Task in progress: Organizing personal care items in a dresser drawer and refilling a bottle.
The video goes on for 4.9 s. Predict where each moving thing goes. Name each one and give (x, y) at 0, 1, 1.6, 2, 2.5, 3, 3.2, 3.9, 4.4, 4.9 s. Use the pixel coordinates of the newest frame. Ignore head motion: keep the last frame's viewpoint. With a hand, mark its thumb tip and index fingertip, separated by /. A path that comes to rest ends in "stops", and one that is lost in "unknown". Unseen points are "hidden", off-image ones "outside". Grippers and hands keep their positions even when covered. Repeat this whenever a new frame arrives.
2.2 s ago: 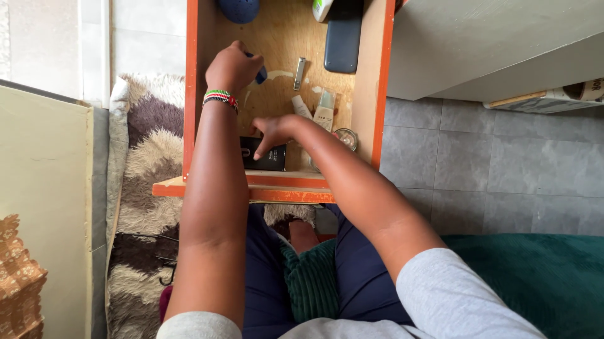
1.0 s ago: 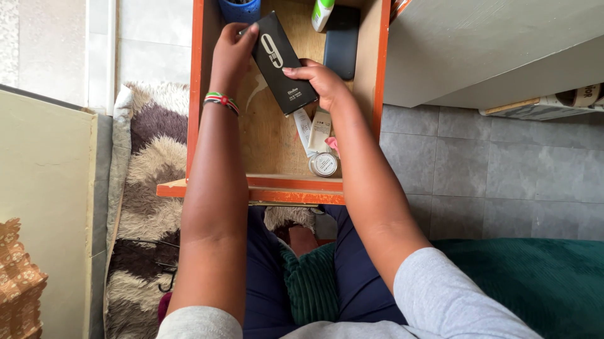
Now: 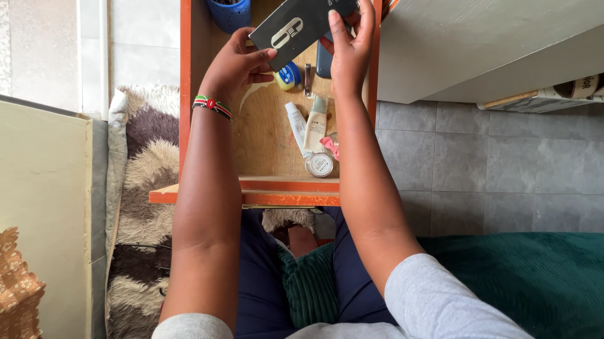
black perfume box: (302, 26) (241, 55) (233, 74) (251, 75) (307, 39) (314, 51) (315, 53) (259, 82) (234, 59) (217, 53)
small Vaseline jar with blue lid: (287, 75) (287, 75) (287, 75) (287, 75) (287, 75) hidden hidden hidden (272, 72) (275, 70)
left hand: (273, 51)/(264, 32) (234, 21)/(228, 6) (243, 69)/(211, 47) (248, 64)/(237, 58) (267, 58)/(280, 26) (288, 89)/(292, 28) (289, 91)/(289, 27) (276, 98)/(241, 63) (241, 75)/(239, 55) (234, 72)/(234, 51)
right hand: (334, 17)/outside (251, 89)/(252, 81) (262, 85)/(257, 79) (280, 43)/(290, 37) (354, 12)/(343, 16) (358, 13)/(346, 14) (358, 15)/(348, 15) (277, 43)/(288, 45) (274, 57)/(272, 56) (288, 60)/(278, 54)

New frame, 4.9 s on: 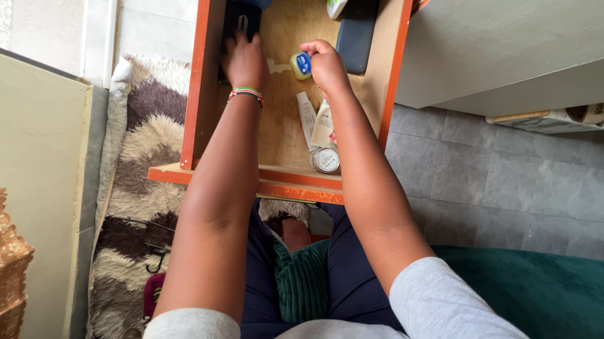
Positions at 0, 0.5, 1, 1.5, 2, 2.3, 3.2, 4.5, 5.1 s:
small Vaseline jar with blue lid: (302, 65) (306, 62) (311, 65) (396, 38) (376, 45) (376, 50) (404, 45) (407, 43) (374, 66)
slim white tube: (307, 119) (307, 119) (307, 119) (307, 119) (310, 131) hidden hidden (292, 120) (325, 114)
cream tube with pale green cap: (323, 124) (323, 124) (323, 124) (323, 124) (323, 124) (323, 124) (323, 124) (360, 113) (363, 116)
glass perfume bottle with pink bow: (334, 138) (334, 138) (334, 138) (334, 138) (334, 138) (334, 138) (358, 146) (353, 162) (353, 162)
left hand: (253, 61)/(255, 39) (273, 63)/(276, 45) (312, 83)/(297, 55) (331, 88)/(334, 66) (312, 103)/(303, 87) (305, 89)/(300, 66) (341, 146)/(349, 132) (332, 127)/(347, 120) (338, 97)/(331, 78)
right hand: (311, 54)/(301, 46) (314, 57)/(311, 44) (322, 41)/(323, 44) (372, 34)/(386, 23) (360, 35)/(367, 25) (367, 36)/(369, 27) (416, 24)/(399, 29) (409, 24)/(402, 26) (351, 67)/(360, 55)

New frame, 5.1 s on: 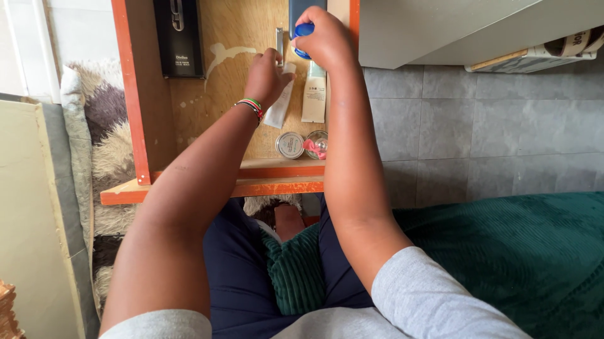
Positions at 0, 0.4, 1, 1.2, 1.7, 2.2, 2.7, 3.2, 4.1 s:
small Vaseline jar with blue lid: (304, 40) (303, 42) (297, 35) (295, 42) (298, 44) (297, 44) (295, 44) (296, 45) (312, 67)
slim white tube: (280, 98) (293, 97) (296, 92) stops
silver nail clipper: (279, 44) (279, 44) (285, 45) (283, 45) (282, 43) (281, 42) (283, 44) (284, 46) (295, 69)
orange-edged wooden drawer: (241, 81) (241, 81) (241, 81) (241, 81) (241, 81) (241, 81) (241, 81) (241, 81) (255, 78)
left hand: (291, 77)/(279, 57) (291, 95)/(283, 85) (286, 63)/(283, 47) (285, 63)/(284, 39) (282, 61)/(284, 35) (281, 64)/(281, 33) (287, 70)/(282, 33) (283, 74)/(280, 35) (282, 200)/(275, 173)
right hand: (295, 42)/(302, 27) (294, 42)/(303, 27) (289, 45)/(292, 27) (292, 46)/(292, 28) (313, 22)/(303, 21) (308, 32)/(298, 31) (301, 36)/(293, 38) (302, 26)/(290, 28) (322, 195)/(314, 177)

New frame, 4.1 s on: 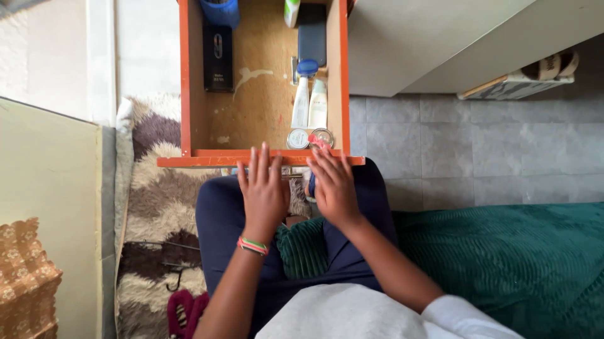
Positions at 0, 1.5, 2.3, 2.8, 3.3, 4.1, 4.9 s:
orange-edged wooden drawer: (264, 80) (245, 6) (252, 4) stops
orange-edged wooden drawer: hidden (261, 55) (261, 55) (261, 64) (259, 67) (263, 73) (269, 74)
white and green aloe lotion bottle: hidden hidden hidden hidden (279, 65) (287, 106) (292, 118)
left hand: (283, 177)/(277, 152) (263, 64)/(264, 21) (253, 39)/(253, 24) (262, 78)/(262, 59) (266, 111)/(261, 93) (276, 105)/(274, 107) (277, 106)/(276, 107)
right hand: (316, 175)/(310, 158) (290, 71)/(296, 22) (289, 55)/(287, 28) (283, 81)/(274, 61) (283, 115)/(273, 94) (280, 124)/(284, 115) (281, 127)/(287, 121)

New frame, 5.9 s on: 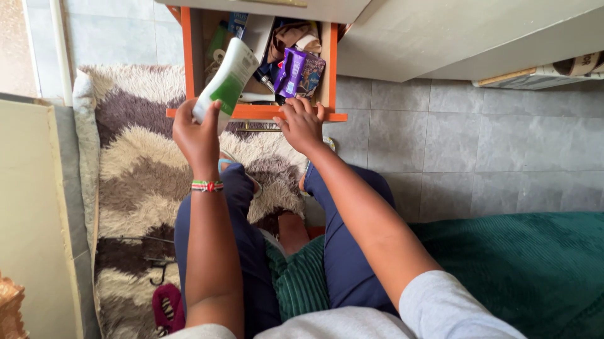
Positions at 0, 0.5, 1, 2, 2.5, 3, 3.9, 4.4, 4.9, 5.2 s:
orange-edged wooden drawer: (259, 68) (257, 50) (234, 42) stops
white and green aloe lotion bottle: (226, 83) (225, 74) (231, 81) (322, 241) (357, 245) (349, 258) (357, 255) (361, 263) (370, 265) (369, 285)
translucent plastic bottle cap: (208, 115) (205, 108) (211, 112) (354, 237) (427, 284) outside outside outside outside outside
left hand: (219, 102)/(203, 101) (214, 97)/(201, 95) (221, 98)/(210, 96) (285, 256)/(291, 225) outside/(367, 317) (367, 313)/(339, 311) (381, 296)/(346, 278) (390, 308)/(357, 276) (391, 335)/(386, 301) outside/(394, 327)
right hand: (276, 118)/(283, 110) (277, 71)/(286, 46) (271, 26)/outside (349, 296)/(312, 244) (428, 292)/(375, 233) outside/(382, 315) outside/(360, 326) outside/(369, 330) outside outside

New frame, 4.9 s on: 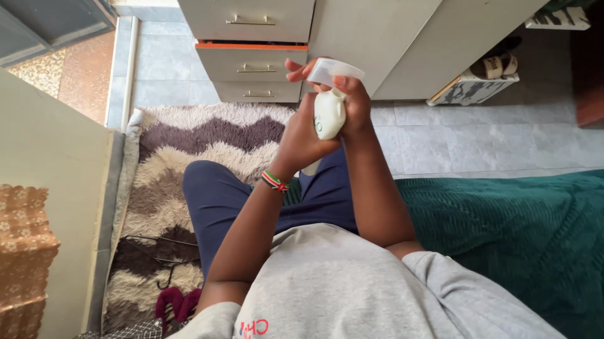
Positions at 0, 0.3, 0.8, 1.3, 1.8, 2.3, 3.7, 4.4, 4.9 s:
white and green aloe lotion bottle: (327, 119) (326, 123) (322, 127) (324, 128) (380, 212) (409, 261) (306, 118) (317, 118) (390, 133)
translucent plastic bottle cap: (335, 73) (348, 68) (353, 77) (357, 75) (366, 73) (385, 69) (376, 85) (374, 86) (430, 116)
left hand: (338, 137)/(324, 95) (336, 142)/(325, 97) (336, 139)/(321, 100) (335, 143)/(324, 102) (381, 210)/(376, 159) (430, 269)/(462, 252) (307, 131)/(328, 96) (324, 130)/(341, 95) (399, 142)/(407, 110)
right hand: (341, 78)/(306, 79) (366, 64)/(324, 63) (383, 61)/(332, 73) (388, 58)/(336, 71) (390, 52)/(347, 64) (417, 43)/(365, 66) (415, 68)/(351, 75) (416, 67)/(353, 78) (474, 109)/(413, 97)

